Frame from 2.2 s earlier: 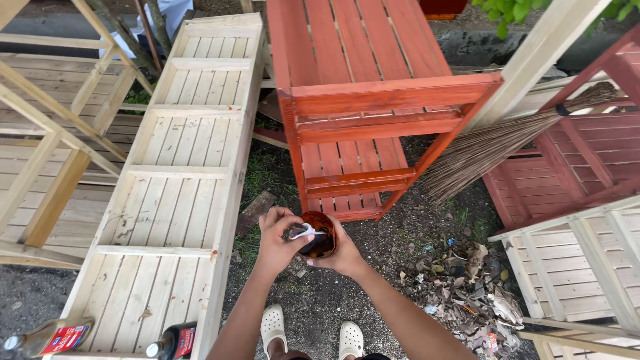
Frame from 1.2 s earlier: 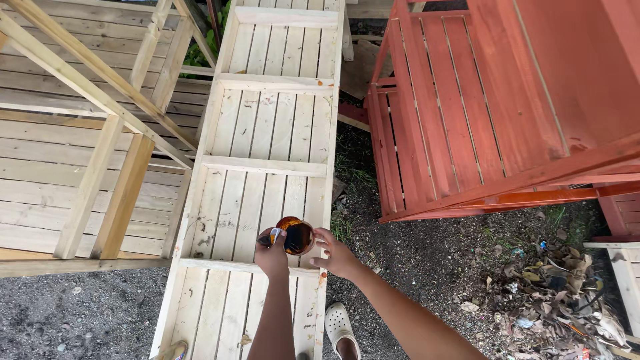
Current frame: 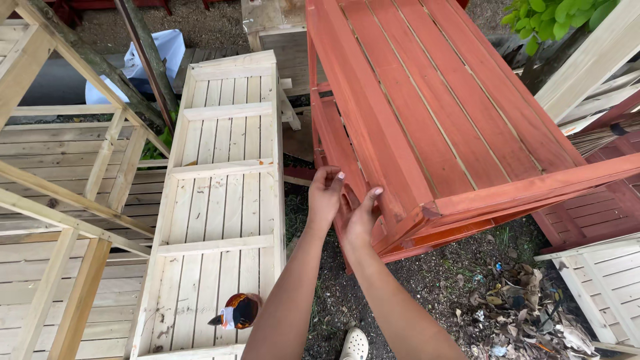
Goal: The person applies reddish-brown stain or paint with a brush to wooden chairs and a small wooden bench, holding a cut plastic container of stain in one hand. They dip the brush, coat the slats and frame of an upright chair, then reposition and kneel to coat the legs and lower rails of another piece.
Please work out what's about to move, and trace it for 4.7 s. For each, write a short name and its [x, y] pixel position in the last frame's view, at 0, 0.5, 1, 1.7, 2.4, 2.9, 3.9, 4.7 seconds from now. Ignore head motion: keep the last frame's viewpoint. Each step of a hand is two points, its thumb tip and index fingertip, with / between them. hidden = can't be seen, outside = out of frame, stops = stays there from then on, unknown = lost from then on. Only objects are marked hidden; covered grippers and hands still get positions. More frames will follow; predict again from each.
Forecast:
red three-tier wooden shelf: [410, 135] [410, 135] [424, 138] [427, 142] [435, 141] [455, 138] [458, 134] [502, 143]
left hand: [342, 173]/[339, 170] [379, 140]/[374, 147] [399, 70]/[386, 85] [423, 67]/[427, 78] [441, 44]/[447, 61] [468, 30]/[479, 51] [485, 5]/[491, 15] [540, 17]/[541, 26]
right hand: [380, 188]/[383, 189] [411, 159]/[410, 158] [442, 159]/[461, 153] [477, 153]/[486, 151] [519, 144]/[528, 142] [578, 125]/[579, 125] [575, 104]/[578, 110] outside

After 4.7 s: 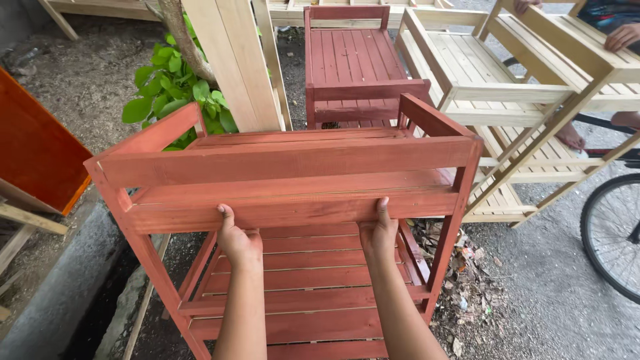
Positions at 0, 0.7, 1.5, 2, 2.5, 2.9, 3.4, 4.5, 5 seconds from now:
red three-tier wooden shelf: [305, 250] [304, 259] [294, 270] stops
left hand: [220, 206]/[223, 198] [230, 209]/[228, 203] [271, 222]/[271, 218] [267, 262]/[272, 286] [333, 308]/[326, 286] outside outside outside outside
right hand: [386, 199]/[383, 185] [392, 181]/[378, 181] [360, 219]/[363, 214] [330, 254]/[330, 274] [358, 279]/[361, 256] [339, 332]/[346, 299] outside outside outside

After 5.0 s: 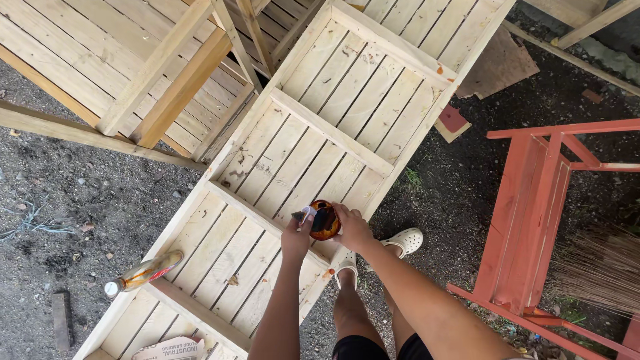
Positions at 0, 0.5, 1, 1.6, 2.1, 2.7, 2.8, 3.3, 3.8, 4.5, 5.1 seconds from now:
cut plastic stain container: [323, 220] [389, 197] [591, 188] outside outside outside outside outside outside outside outside
paintbrush with cloth-wrapped yellow handle: [308, 215] [369, 183] [572, 170] outside outside outside outside outside outside outside outside
left hand: [313, 211]/[307, 211] [386, 189]/[367, 180] [571, 192]/[599, 143] outside outside outside outside outside outside outside outside
right hand: [328, 242]/[329, 195] [367, 230]/[401, 171] [549, 198]/[608, 170] outside outside outside outside outside outside outside outside

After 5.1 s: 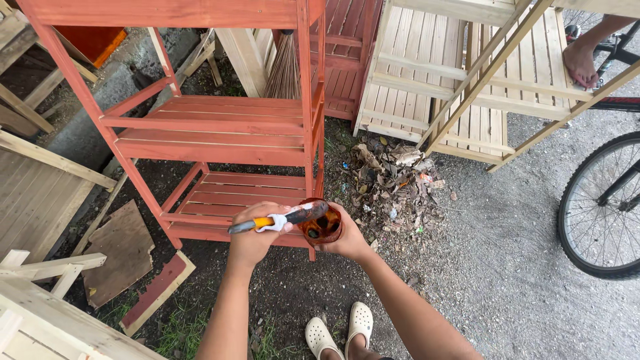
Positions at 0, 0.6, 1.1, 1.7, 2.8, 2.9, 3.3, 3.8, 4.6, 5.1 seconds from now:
cut plastic stain container: [322, 224] [325, 221] [366, 220] [356, 242] [345, 240] [345, 238] [339, 234] [338, 237] stops
paintbrush with cloth-wrapped yellow handle: [278, 220] [286, 213] [293, 243] [300, 278] [306, 245] [307, 245] [312, 269] [306, 291] [307, 274] [290, 270]
left hand: [290, 226]/[285, 211] [297, 216]/[291, 206] [288, 237]/[287, 234] [295, 271]/[293, 268] [303, 240]/[299, 238] [304, 240]/[300, 238] [307, 261]/[304, 261] [300, 281]/[300, 285] [303, 268]/[299, 271] [282, 259]/[284, 262]
right hand: [314, 247]/[324, 202] [318, 245]/[325, 200] [363, 241]/[361, 203] [358, 262]/[350, 230] [347, 255]/[339, 228] [346, 254]/[338, 227] [343, 251]/[335, 229] [342, 252]/[334, 228] stops

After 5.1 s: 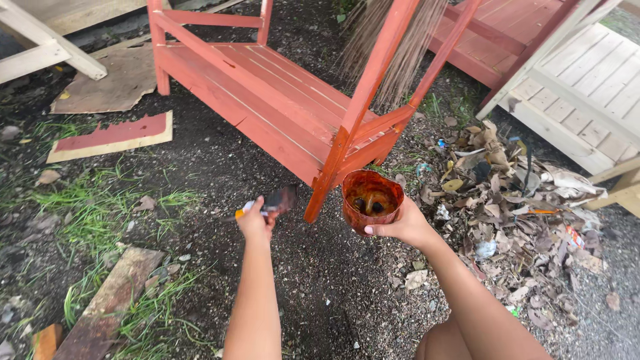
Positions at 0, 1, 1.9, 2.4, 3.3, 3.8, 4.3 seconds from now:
cut plastic stain container: [371, 201] [375, 207] [369, 205] [349, 188] [213, 98] [186, 103] [185, 123]
paintbrush with cloth-wrapped yellow handle: [262, 207] [282, 195] [261, 230] [218, 128] [88, 54] [135, 82] [150, 86]
left hand: [262, 181]/[262, 190] [286, 175]/[284, 177] [266, 209]/[263, 212] [241, 114]/[227, 104] [100, 57]/[109, 30] [141, 86]/[153, 78] [161, 91]/[163, 87]
right hand: [367, 231]/[369, 190] [372, 235]/[381, 185] [369, 232]/[371, 185] [343, 212]/[339, 167] [193, 110]/[217, 80] [172, 118]/[189, 89] [172, 134]/[187, 109]

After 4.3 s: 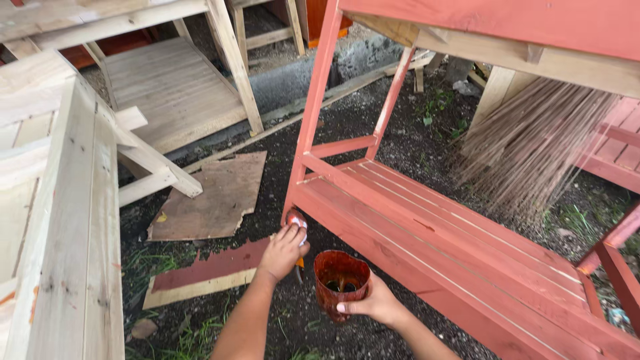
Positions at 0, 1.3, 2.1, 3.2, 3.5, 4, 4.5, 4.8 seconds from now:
cut plastic stain container: [341, 284] [355, 282] [352, 268] [385, 271] [430, 272] [413, 256] [456, 272] [470, 287]
paintbrush with cloth-wrapped yellow handle: [298, 238] [295, 256] [266, 241] [263, 256] [293, 252] [277, 235] [273, 213] [277, 211]
left hand: [311, 243]/[311, 238] [308, 260]/[309, 257] [265, 218]/[253, 218] [262, 229]/[244, 227] [291, 222]/[270, 220] [278, 207]/[266, 207] [283, 192]/[268, 180] [292, 191]/[278, 177]
right hand: [334, 306]/[335, 261] [353, 305]/[356, 268] [349, 291]/[356, 254] [390, 296]/[386, 251] [434, 295]/[424, 253] [412, 279]/[415, 239] [460, 296]/[462, 259] [464, 314]/[474, 272]

